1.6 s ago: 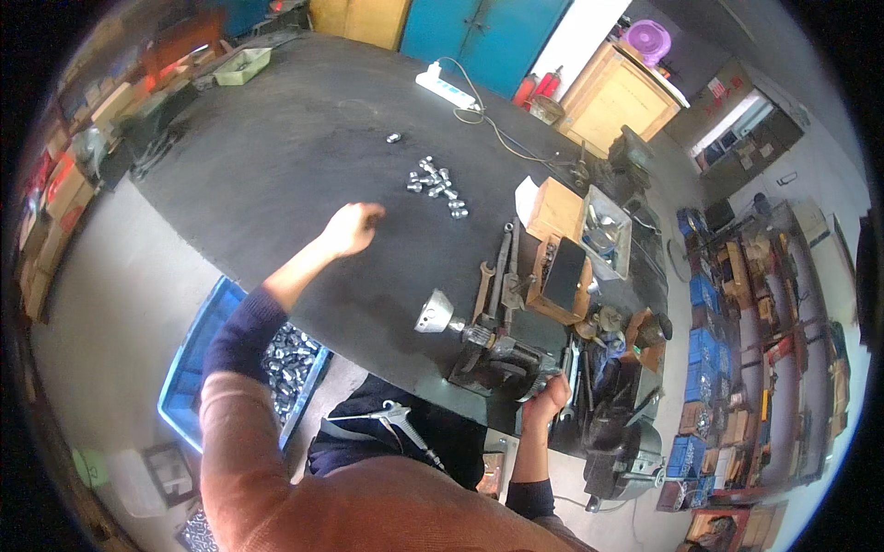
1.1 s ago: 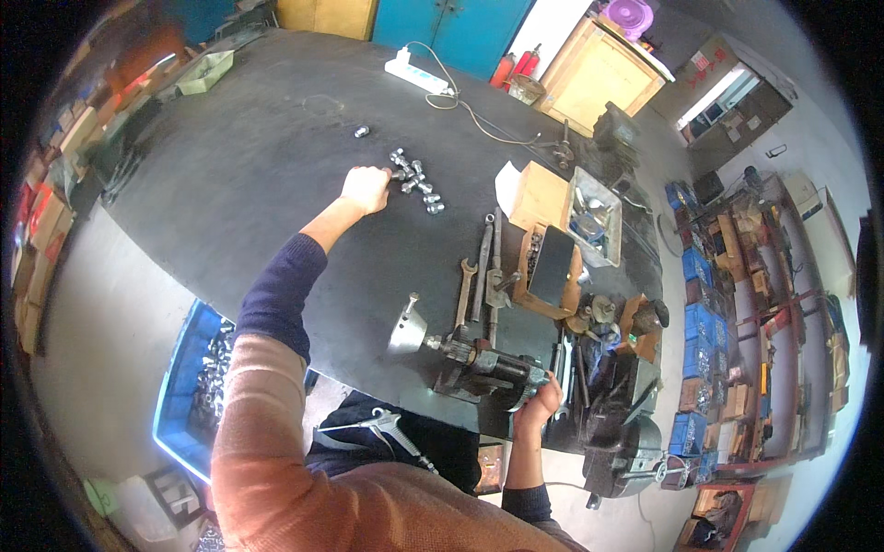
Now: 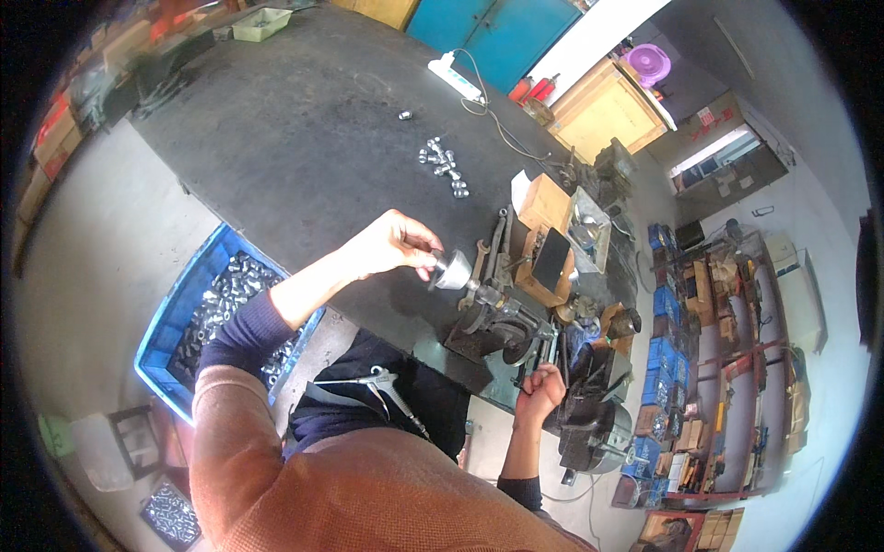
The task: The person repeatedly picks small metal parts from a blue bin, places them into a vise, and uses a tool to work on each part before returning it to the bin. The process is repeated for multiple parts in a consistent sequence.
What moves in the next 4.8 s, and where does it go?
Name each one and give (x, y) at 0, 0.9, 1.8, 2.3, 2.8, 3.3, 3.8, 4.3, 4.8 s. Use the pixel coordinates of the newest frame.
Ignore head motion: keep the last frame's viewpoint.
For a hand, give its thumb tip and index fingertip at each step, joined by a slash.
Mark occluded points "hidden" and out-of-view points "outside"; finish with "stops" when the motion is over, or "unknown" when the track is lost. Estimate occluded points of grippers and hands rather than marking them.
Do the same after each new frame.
small silver metal fitting: (423, 156) (423, 156) (423, 156) (423, 156) (423, 156) (422, 154) (435, 256) (438, 261) (437, 263)
metal crank handle of the bench tool: (532, 373) (530, 373) (529, 369) (567, 358) (533, 353) (531, 363) (532, 361) (533, 375) (565, 321)
left hand: (434, 262)/(441, 255) (433, 270)/(445, 259) (438, 243)/(420, 270) (272, 292)/(260, 308) (390, 179)/(398, 169) (411, 165)/(414, 156) (426, 250)/(433, 247) (430, 262)/(442, 255) (435, 266)/(446, 256)
right hand: (550, 369)/(544, 366) (549, 367)/(541, 366) (551, 363)/(541, 364) (585, 359)/(579, 354) (542, 343)/(537, 338) (536, 353)/(531, 348) (539, 353)/(536, 349) (550, 372)/(544, 368) (580, 313)/(573, 307)

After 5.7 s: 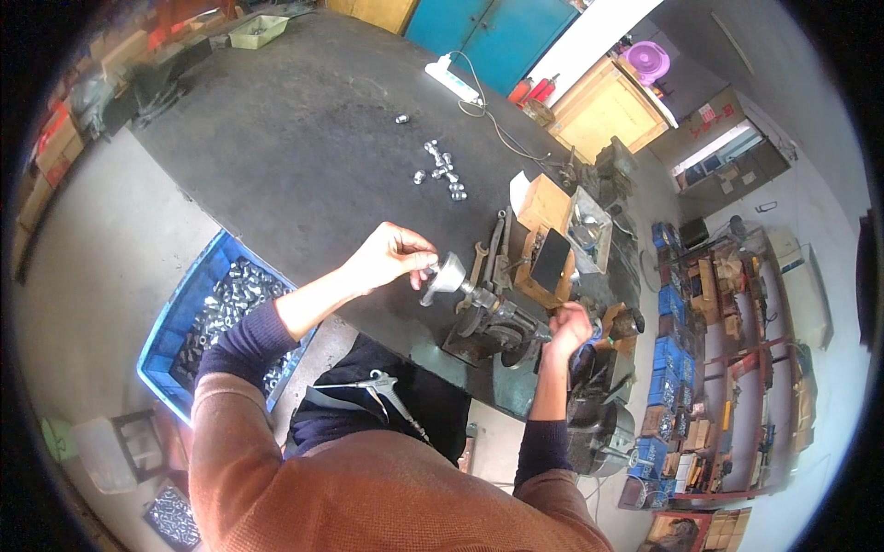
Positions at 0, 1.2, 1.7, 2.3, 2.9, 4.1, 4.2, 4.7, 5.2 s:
small silver metal fitting: (418, 177) (418, 177) (424, 168) (423, 219) (435, 263) stops
metal crank handle of the bench tool: (558, 326) (525, 374) (527, 367) (529, 363) (526, 366) (563, 325) (556, 332) (537, 354) (565, 366)
left hand: (435, 260)/(440, 262) (322, 241)/(318, 233) (418, 177)/(419, 171) (420, 215)/(423, 212) (433, 257)/(439, 255) (434, 269)/(445, 260) (436, 270)/(447, 261) (435, 269)/(444, 262) (432, 260)/(434, 264)
right hand: (571, 315)/(565, 311) (547, 368)/(538, 366) (535, 356)/(536, 354) (542, 356)/(535, 354) (544, 362)/(538, 360) (580, 314)/(571, 313) (568, 318)/(556, 321) (545, 342)/(538, 340) (587, 358)/(578, 356)

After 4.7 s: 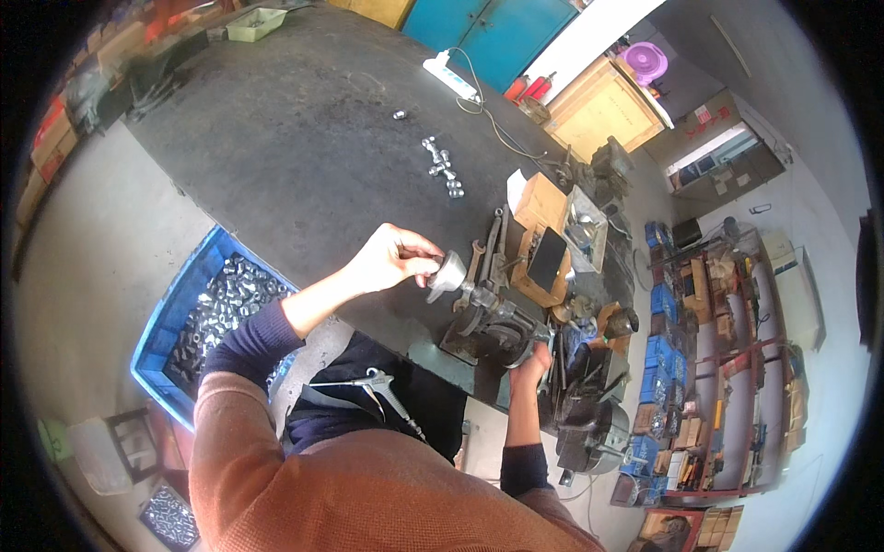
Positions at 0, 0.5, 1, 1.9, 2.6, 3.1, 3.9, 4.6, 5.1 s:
small silver metal fitting: (435, 264) (431, 264) (382, 270) hidden hidden hidden hidden hidden hidden
small silver metal fitting: (435, 170) (435, 170) (435, 170) (435, 170) (420, 243) (437, 260) (433, 265) (428, 264) (367, 267)
metal crank handle of the bench tool: (532, 351) (561, 363) (554, 326) (521, 359) (523, 362) (526, 366) (532, 351) (560, 365) (560, 327)
left hand: (434, 266)/(443, 260) (431, 257)/(433, 262) (377, 264)/(373, 267) (418, 177)/(423, 165) (421, 236)/(424, 234) (431, 265)/(440, 256) (435, 264)/(441, 260) (432, 254)/(433, 261) (367, 259)/(363, 262)
right hand: (540, 339)/(533, 336) (582, 355)/(573, 353) (570, 315)/(563, 310) (530, 350)/(530, 344) (534, 353)/(530, 350) (543, 363)/(535, 361) (539, 339)/(533, 336) (581, 357)/(572, 355) (574, 316)/(568, 311)

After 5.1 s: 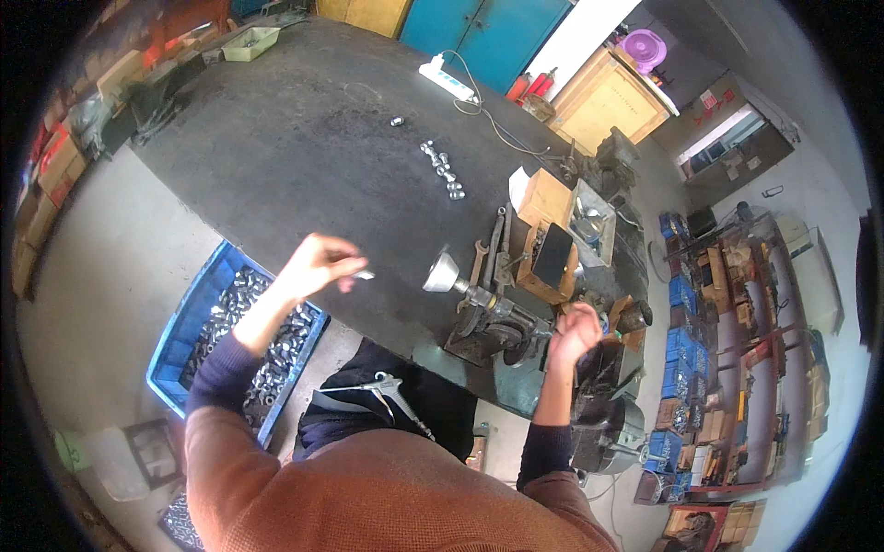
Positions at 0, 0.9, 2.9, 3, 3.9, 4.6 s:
small silver metal fitting: (457, 195) (456, 185) (425, 265) (423, 265) (428, 265) (329, 287)
metal crank handle of the bench tool: (566, 324) (531, 362) (571, 355) (573, 347) (561, 324) (564, 325)
left hand: (363, 266)/(360, 269) (452, 203)/(456, 194) (418, 274)/(432, 259) (418, 275)/(431, 260) (422, 267)/(431, 260) (322, 286)/(325, 279)
right hand: (580, 313)/(574, 308) (541, 350)/(537, 349) (590, 345)/(584, 344) (598, 331)/(593, 329) (577, 310)/(568, 306) (579, 312)/(574, 306)

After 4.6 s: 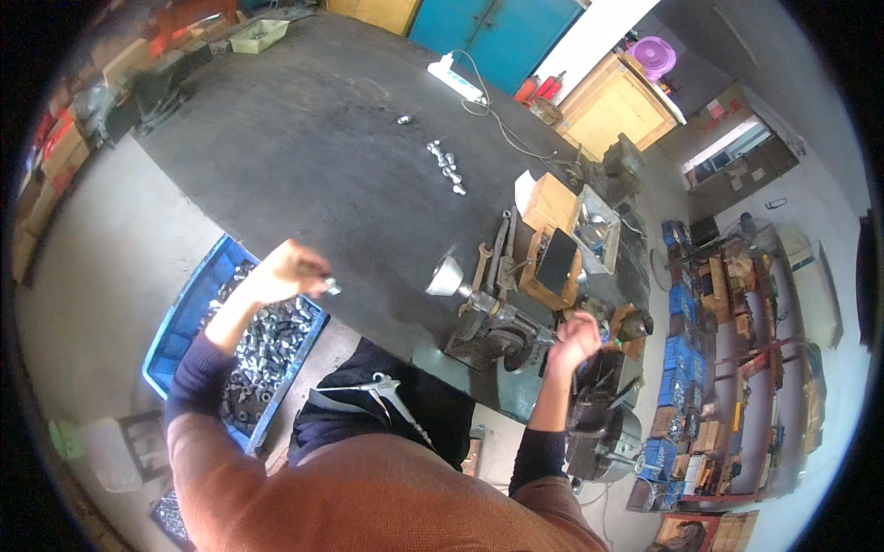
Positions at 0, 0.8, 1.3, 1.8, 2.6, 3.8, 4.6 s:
small silver metal fitting: (459, 189) (462, 189) (433, 223) (423, 270) (423, 272) (391, 267) hidden
metal crank handle of the bench tool: (566, 333) (531, 367) (534, 369) (532, 371) (546, 355) (558, 332) (533, 363)
left hand: (324, 284)/(328, 276) (448, 193)/(457, 187) (424, 235)/(430, 229) (432, 267)/(440, 263) (435, 272)/(440, 268) (389, 263)/(390, 262) (453, 195)/(457, 183)
right hand: (582, 319)/(577, 314) (539, 358)/(537, 352) (544, 360)/(540, 358) (550, 366)/(543, 364) (550, 338)/(546, 331) (574, 317)/(565, 316) (540, 352)/(539, 346)

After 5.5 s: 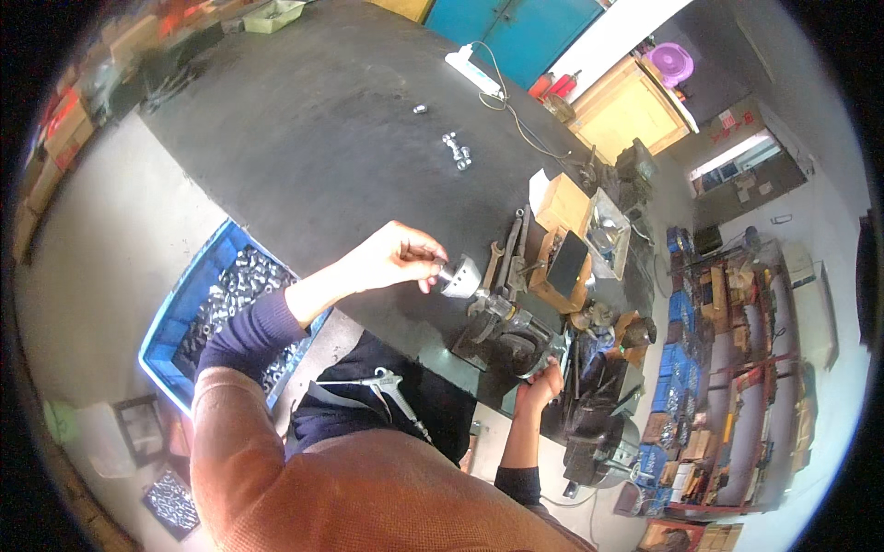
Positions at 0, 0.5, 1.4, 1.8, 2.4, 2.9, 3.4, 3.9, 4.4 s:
small silver metal fitting: (463, 164) (463, 164) (463, 164) (463, 164) (463, 164) (461, 159) (429, 216) (443, 272) (441, 272)
metal crank handle of the bench tool: (541, 366) (568, 384) (569, 334) (543, 380) (548, 392) (533, 364) (538, 370) (539, 370) (541, 382)
left hand: (438, 270)/(448, 263) (440, 271)/(455, 263) (446, 265)/(453, 262) (440, 259)/(446, 260) (282, 266)/(280, 252) (457, 170)/(457, 160) (420, 223)/(420, 215) (447, 261)/(452, 263) (444, 257)/(447, 266)
right hand: (552, 361)/(547, 360) (589, 378)/(582, 375) (587, 321)/(578, 315) (562, 376)/(556, 375) (569, 384)/(558, 386) (545, 356)/(542, 352) (548, 359)/(544, 358) (554, 371)/(547, 368) (565, 377)/(554, 377)

